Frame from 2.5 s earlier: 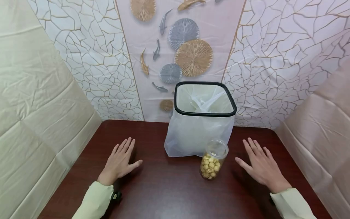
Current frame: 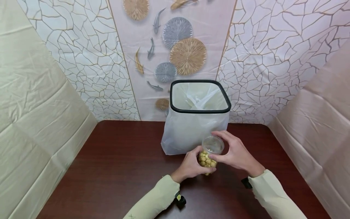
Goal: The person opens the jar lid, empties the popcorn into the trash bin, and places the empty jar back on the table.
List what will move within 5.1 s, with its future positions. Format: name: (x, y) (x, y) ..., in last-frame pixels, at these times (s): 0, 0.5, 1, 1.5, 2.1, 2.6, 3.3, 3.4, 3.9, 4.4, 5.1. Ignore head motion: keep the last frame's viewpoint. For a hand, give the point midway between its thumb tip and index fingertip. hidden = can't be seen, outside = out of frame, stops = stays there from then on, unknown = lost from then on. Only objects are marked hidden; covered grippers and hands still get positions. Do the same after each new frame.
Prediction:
clear plastic jar: (209, 157) (206, 159) (192, 160) (182, 160) (175, 161) (175, 162) (176, 166) (176, 166) (177, 169) (176, 166) (176, 164)
clear round jar lid: (213, 145) (212, 147) (208, 153) (198, 156) (192, 159) (193, 160) (194, 164) (194, 165) (195, 168) (193, 163) (194, 162)
yellow popcorn: (206, 161) (202, 162) (187, 162) (177, 162) (170, 162) (172, 164) (172, 168) (173, 169) (174, 171) (173, 168) (173, 166)
left hand: (215, 159) (212, 160) (199, 161) (187, 160) (179, 160) (179, 161) (182, 166) (182, 166) (184, 170) (183, 167) (182, 164)
right hand: (213, 144) (212, 147) (208, 153) (199, 155) (193, 158) (194, 160) (194, 165) (194, 165) (195, 168) (195, 161) (193, 163)

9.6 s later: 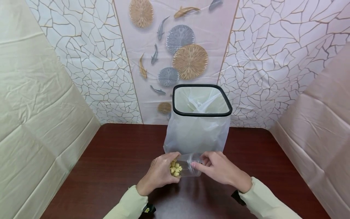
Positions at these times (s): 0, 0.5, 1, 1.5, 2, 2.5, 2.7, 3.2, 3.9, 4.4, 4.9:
clear plastic jar: (178, 166) (178, 165) (166, 163) (154, 162) (151, 162) (145, 134) (144, 120) (153, 96) (159, 94) (161, 92) (166, 89)
clear round jar lid: (196, 165) (197, 163) (209, 162) (218, 181) (219, 186) stops
yellow popcorn: (175, 168) (174, 167) (162, 165) (149, 165) (147, 165) (139, 137) (138, 123) (147, 99) (161, 99) (172, 99) (175, 96)
left hand: (184, 166) (183, 165) (170, 162) (158, 163) (156, 162) (150, 135) (148, 122) (155, 100) (168, 98) (167, 94) (172, 82)
right hand: (198, 161) (198, 161) (209, 161) (219, 180) (220, 185) (237, 140) (240, 119) (225, 102) unknown

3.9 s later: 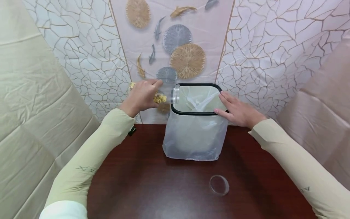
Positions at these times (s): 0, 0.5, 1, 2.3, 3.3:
clear plastic jar: (156, 94) (159, 92) (164, 88) (166, 85) (147, 126)
yellow popcorn: (159, 98) (170, 98) (173, 95) hidden hidden
left hand: (165, 97) (165, 93) (169, 82) (168, 85) (155, 124)

